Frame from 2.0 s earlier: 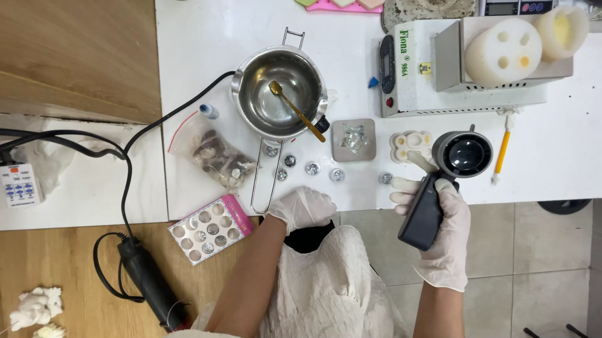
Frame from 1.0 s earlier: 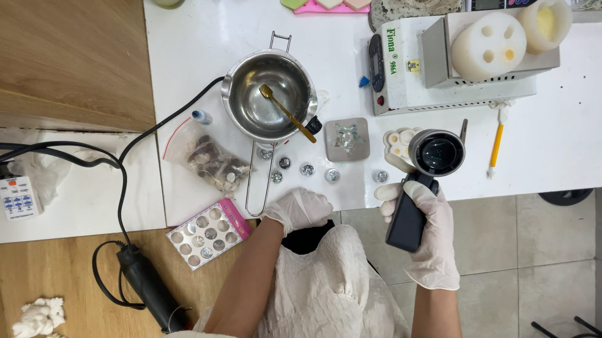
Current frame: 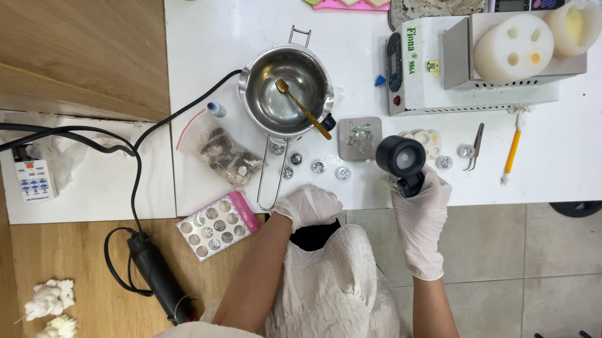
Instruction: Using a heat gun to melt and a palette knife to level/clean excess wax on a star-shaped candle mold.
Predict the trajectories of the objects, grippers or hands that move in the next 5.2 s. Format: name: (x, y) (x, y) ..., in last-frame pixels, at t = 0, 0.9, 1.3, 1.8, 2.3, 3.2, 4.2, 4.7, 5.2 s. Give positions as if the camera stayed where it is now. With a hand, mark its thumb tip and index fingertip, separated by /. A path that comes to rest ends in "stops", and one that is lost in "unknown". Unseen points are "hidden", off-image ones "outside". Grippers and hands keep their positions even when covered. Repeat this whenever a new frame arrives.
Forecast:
dark handheld blower with round head: (404, 163) (393, 136) (391, 128) (394, 126) (399, 126) (419, 120) hidden hidden hidden
left hand: (332, 214)/(325, 211) (332, 214)/(327, 210) (333, 215)/(328, 209) (336, 213)/(329, 207) (339, 206)/(336, 202) (344, 115)/(334, 130) unknown
right hand: (389, 178)/(404, 167) (381, 159)/(397, 138) (385, 151)/(395, 130) (387, 146)/(397, 129) (395, 152)/(407, 129) (417, 153)/(430, 114) unknown

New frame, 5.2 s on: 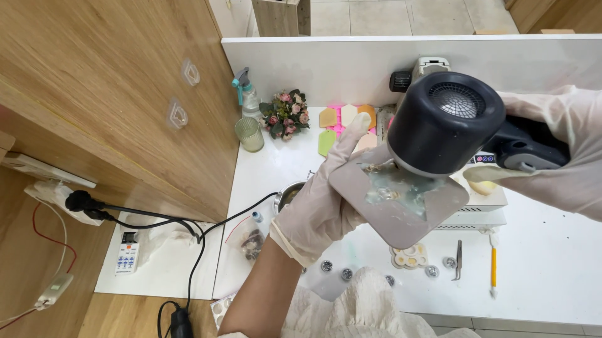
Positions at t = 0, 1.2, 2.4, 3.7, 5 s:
dark handheld blower with round head: (458, 129) (452, 134) (405, 217) (366, 248) (369, 247)
gray square plate with wax star: (399, 192) (388, 162) (360, 183) (353, 196) (355, 197)
left hand: (349, 119)/(406, 150) (349, 131)/(379, 133) (345, 198)/(341, 191) (323, 193)/(351, 186) (341, 210)/(344, 190)
right hand: (465, 179)/(463, 121) (453, 178)/(449, 120) (382, 239)/(404, 201) (386, 255)/(388, 217) (384, 258)/(392, 217)

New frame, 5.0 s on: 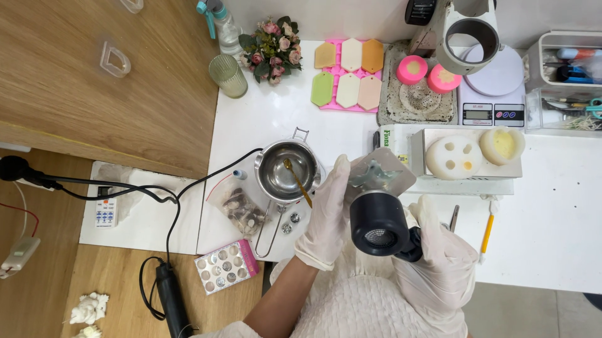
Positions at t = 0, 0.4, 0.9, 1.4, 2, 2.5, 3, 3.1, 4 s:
left hand: (354, 181)/(359, 154) (357, 176)/(360, 150) (361, 173)/(360, 165) (359, 172)/(355, 166) (359, 169)/(355, 171) (360, 170)/(352, 167) (354, 163)/(356, 165) (357, 167)/(355, 167) (357, 167)/(357, 167)

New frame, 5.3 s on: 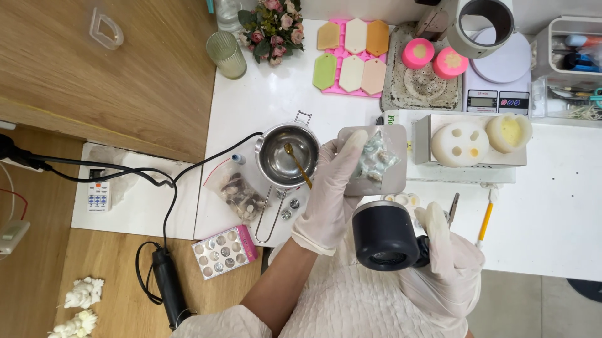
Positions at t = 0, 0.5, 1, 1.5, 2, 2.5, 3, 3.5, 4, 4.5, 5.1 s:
dark handheld blower with round head: (389, 238) (395, 234) (385, 243) (393, 237) (394, 230) (395, 226) (406, 220) (397, 230) (394, 229) (390, 223) (410, 220)
gray square plate with wax star: (373, 161) (371, 158) (370, 154) (372, 158) (376, 164) (382, 169) (380, 173) (386, 174) (380, 174) (375, 162) (373, 156)
left hand: (354, 138)/(356, 133) (326, 135)/(369, 117) (353, 147)/(361, 116) (336, 138)/(369, 116) (338, 141)/(381, 129) (358, 149)/(387, 135) (327, 137)/(392, 139) (366, 161)/(386, 149) (362, 153)/(369, 145) (301, 137)/(374, 120) (288, 150)/(362, 113)
right hand: (391, 238)/(437, 204) (383, 238)/(443, 202) (392, 239)/(427, 208) (397, 232)/(439, 205) (408, 232)/(441, 195) (410, 229)/(443, 186) (406, 218)/(447, 181) (401, 233)/(438, 198) (405, 232)/(434, 193) (400, 225)/(427, 189) (401, 229)/(446, 189)

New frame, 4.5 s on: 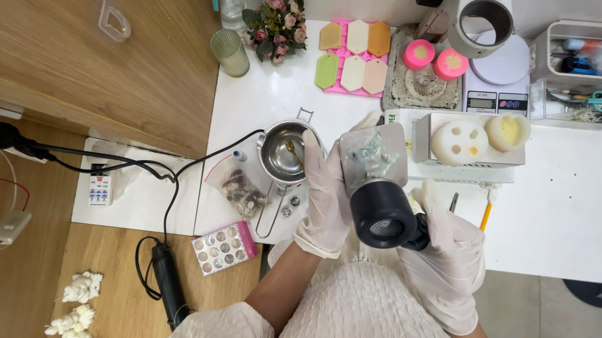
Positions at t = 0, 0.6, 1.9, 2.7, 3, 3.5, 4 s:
dark handheld blower with round head: (388, 217) (408, 214) (444, 211) (380, 160) (374, 156) (368, 151) (368, 151)
gray square plate with wax star: (373, 158) (372, 152) (348, 164) (361, 197) (372, 203) (393, 203) (412, 194)
yellow-handled palette knife: (485, 219) (485, 219) (485, 219) (485, 219) (485, 219) (499, 204) (559, 201)
left hand: (301, 133)/(373, 117) (288, 145)/(361, 110) (294, 154)/(329, 129) (344, 176)/(353, 159) (376, 191)/(377, 166) (371, 165)/(402, 162) (396, 157)/(423, 152)
right hand: (398, 221)/(425, 185) (399, 225)/(443, 185) (429, 231)/(422, 208) (376, 164)/(346, 169) (345, 194)/(349, 183) (472, 205)/(487, 219) (556, 205)/(542, 193)

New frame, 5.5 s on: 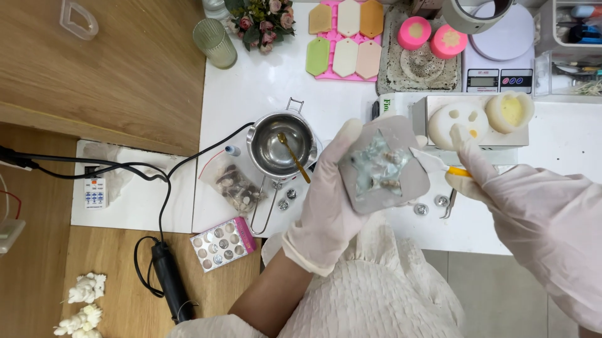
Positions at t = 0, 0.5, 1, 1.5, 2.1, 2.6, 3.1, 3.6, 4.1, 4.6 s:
gray square plate with wax star: (382, 164) (379, 156) (379, 161) (380, 162) (375, 153) (369, 144) (369, 146) (369, 147) stops
yellow-handled palette knife: (458, 171) (430, 175) (430, 169) (425, 177) (425, 176) (426, 173) (424, 178) (416, 172) (435, 181) (438, 184)
left hand: (349, 127)/(394, 123) (345, 117)/(390, 116) (349, 120)/(396, 121) (354, 121)/(398, 122) (337, 116)/(387, 114) (321, 119)/(360, 101) (325, 117)/(365, 101) (328, 115)/(371, 102) (330, 119)/(376, 108) (329, 117)/(376, 107)
right hand: (489, 191)/(471, 150) (452, 192)/(435, 141) (465, 187)/(441, 144) (493, 185)/(438, 147) (454, 195)/(468, 203) (474, 217)/(450, 162) (476, 216)/(440, 164) (468, 207)/(431, 163) (495, 218)/(447, 167) (492, 212)/(453, 163)

